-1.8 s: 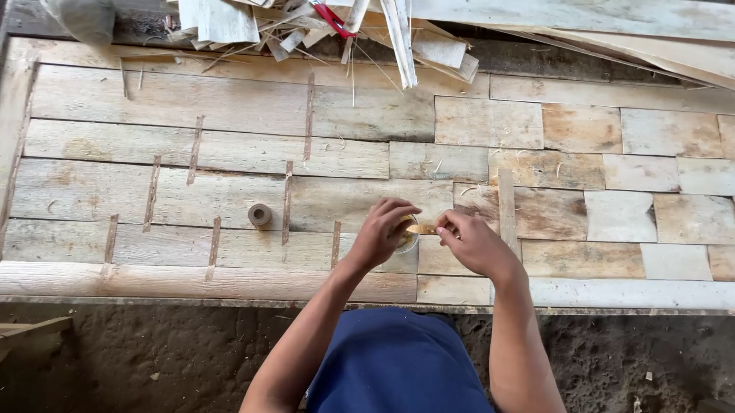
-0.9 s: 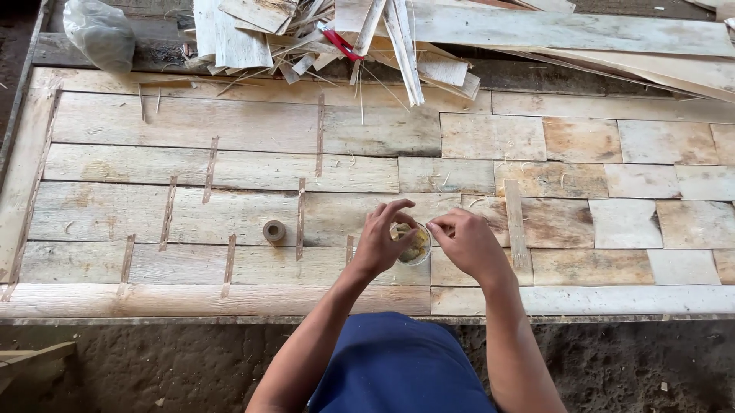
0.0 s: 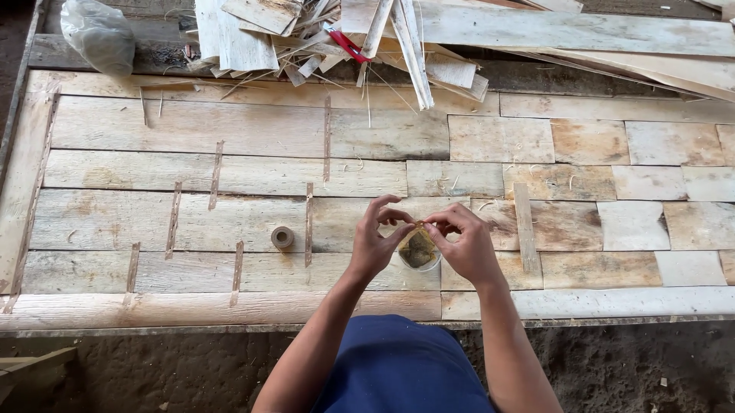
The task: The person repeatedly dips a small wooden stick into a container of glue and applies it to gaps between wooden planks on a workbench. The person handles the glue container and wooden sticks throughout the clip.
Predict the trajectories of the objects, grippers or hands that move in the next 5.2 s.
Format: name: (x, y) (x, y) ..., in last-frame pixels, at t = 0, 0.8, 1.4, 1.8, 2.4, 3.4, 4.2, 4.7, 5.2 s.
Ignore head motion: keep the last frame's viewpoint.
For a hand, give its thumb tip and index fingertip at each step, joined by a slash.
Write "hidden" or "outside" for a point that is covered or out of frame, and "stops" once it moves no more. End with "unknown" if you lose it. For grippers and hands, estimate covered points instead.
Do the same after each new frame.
long brown tape strip: (419, 223) (409, 224) (417, 191) (415, 184) (410, 179) stops
left hand: (417, 226)/(401, 201) (398, 239)/(398, 214) (402, 229)/(393, 210) (410, 224)/(403, 214) (405, 217)/(401, 215) stops
right hand: (426, 225)/(425, 221) (425, 216)/(425, 214) (429, 162)/(428, 159) (419, 155)/(417, 155) (408, 152)/(408, 153) (407, 152)/(408, 151) (407, 154)/(410, 152) (406, 151)/(412, 150) (406, 160)/(414, 151)

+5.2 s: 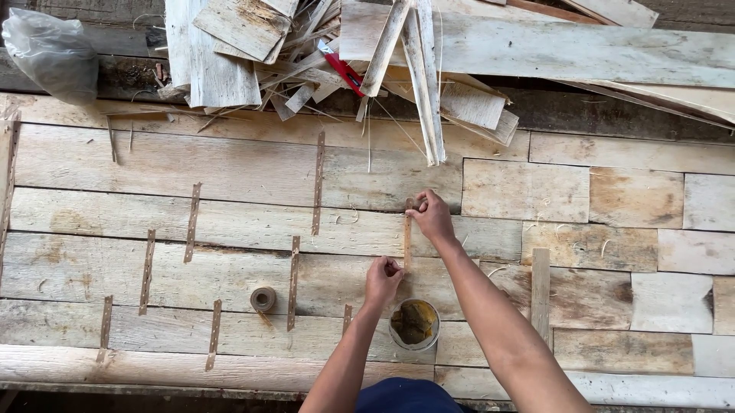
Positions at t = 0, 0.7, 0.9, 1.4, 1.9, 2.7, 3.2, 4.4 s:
left hand: (404, 274)/(397, 270) (405, 276)/(396, 269) (407, 276)/(398, 269) (411, 277)/(404, 272) (398, 296)/(412, 271) (400, 295)/(411, 273) (344, 293)/(337, 288) (278, 309)/(258, 281)
right hand: (407, 213)/(417, 202) (406, 238)/(421, 219) (405, 248)/(421, 226) (406, 267)/(422, 245) (417, 275)/(401, 260) (408, 247)/(404, 227) (458, 303)/(452, 298) (477, 375)/(470, 367)

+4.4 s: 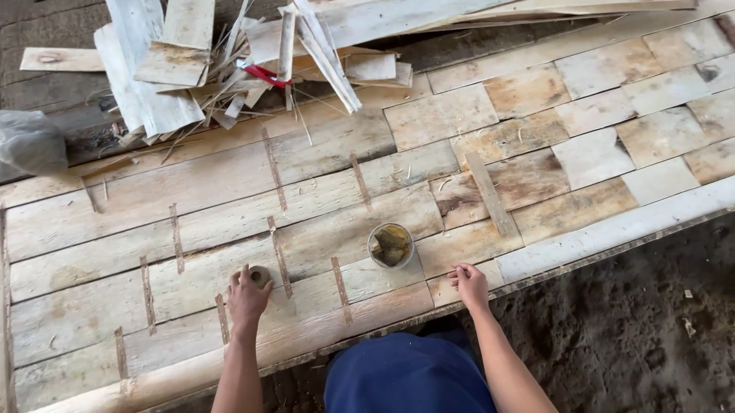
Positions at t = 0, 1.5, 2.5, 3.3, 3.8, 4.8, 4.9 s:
brown tape roll: (258, 276) (364, 263) (404, 252) (447, 256) (459, 259) (422, 274) (399, 276)
short brown tape strip: hidden hidden hidden hidden hidden (434, 259) (418, 252)
flat wooden stick: (488, 194) (483, 189) (522, 181) stops
left hand: (271, 282)/(247, 266) (376, 259)/(365, 254) (404, 246)/(397, 241) (458, 267)/(441, 256) (452, 276)/(449, 266) (415, 264)/(425, 260) (393, 267)/(399, 262)
right hand: (459, 269)/(452, 267) (496, 225)/(509, 206) (484, 220)/(482, 217) (447, 272)/(438, 247) (456, 275)/(450, 261) (439, 258)/(451, 249) (435, 245)/(440, 233)

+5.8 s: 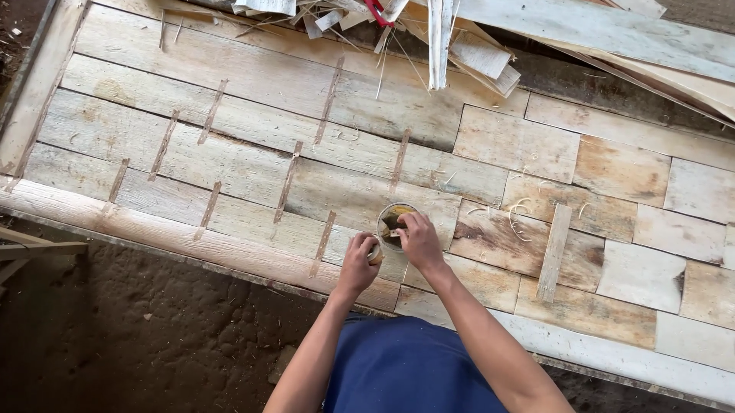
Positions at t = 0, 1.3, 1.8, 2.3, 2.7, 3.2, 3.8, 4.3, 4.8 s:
brown tape roll: (374, 254) (311, 252) (304, 252) hidden hidden hidden hidden hidden hidden
short brown tape strip: (394, 233) (402, 232) (403, 232) (401, 258) (401, 294) (395, 300) (398, 298) (392, 300) (390, 300)
left hand: (378, 260)/(378, 246) (314, 258)/(318, 245) (305, 261)/(309, 247) (356, 304)/(366, 298) (370, 317)/(381, 302) (371, 323)/(385, 305) (378, 322)/(385, 303) stops
right hand: (395, 231)/(397, 223) (410, 238)/(415, 236) (412, 234)/(414, 233) (408, 262)/(409, 263) (407, 296)/(406, 295) (404, 298)/(405, 295) (412, 299)/(418, 290) (405, 321)/(393, 300) (399, 321)/(384, 303)

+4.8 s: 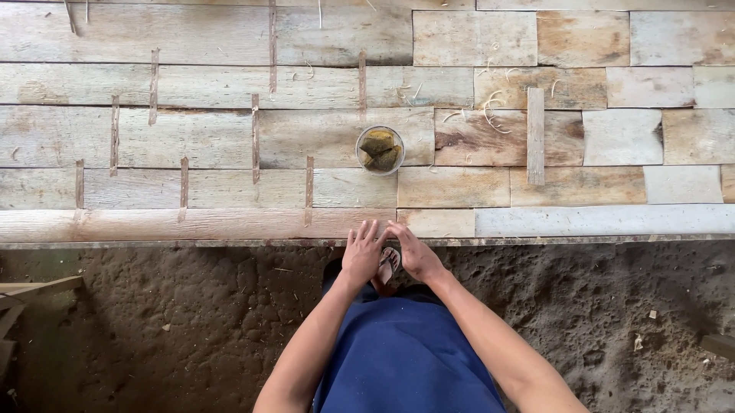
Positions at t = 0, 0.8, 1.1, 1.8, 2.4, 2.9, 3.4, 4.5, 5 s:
left hand: (388, 252)/(389, 233) (384, 254)/(393, 230) (378, 250)/(392, 228) (380, 247)/(395, 226) (369, 240)/(380, 217) (374, 249)/(372, 224) (375, 240)/(373, 229) (376, 249)/(371, 222) (378, 256)/(374, 222)
right hand: (405, 241)/(386, 228) (411, 233)/(398, 217) (408, 234)/(393, 219) (411, 230)/(401, 214) (418, 211)/(419, 215) (404, 213)/(406, 211) (410, 265)/(407, 261) (417, 278)/(424, 289) (418, 284)/(424, 281)

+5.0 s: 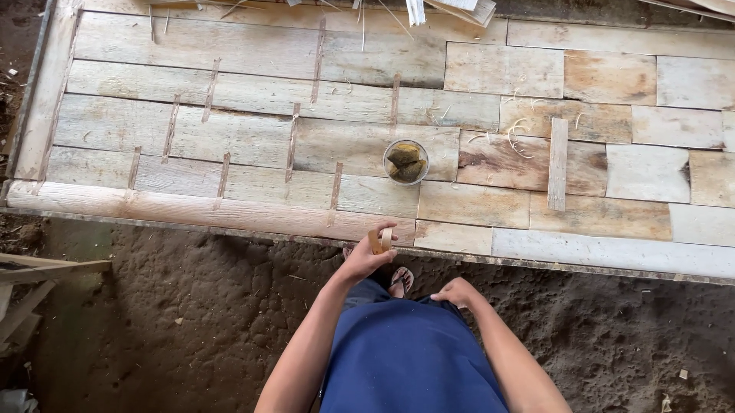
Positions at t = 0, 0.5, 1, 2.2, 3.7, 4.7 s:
brown tape roll: (380, 240) (376, 232) (397, 239) (419, 243) (386, 215) (346, 198)
short brown tape strip: hidden hidden hidden hidden (403, 215) (406, 169)
left hand: (394, 256)/(393, 224) (387, 235)/(384, 219) (400, 246)/(403, 231) (399, 252)/(406, 246) (401, 220)/(396, 207) (357, 198)/(352, 189)
right hand: (430, 297)/(436, 296) (399, 250)/(400, 248) (393, 253)/(395, 226) (401, 255)/(405, 236) (421, 202)/(416, 202) (417, 169)/(418, 163)

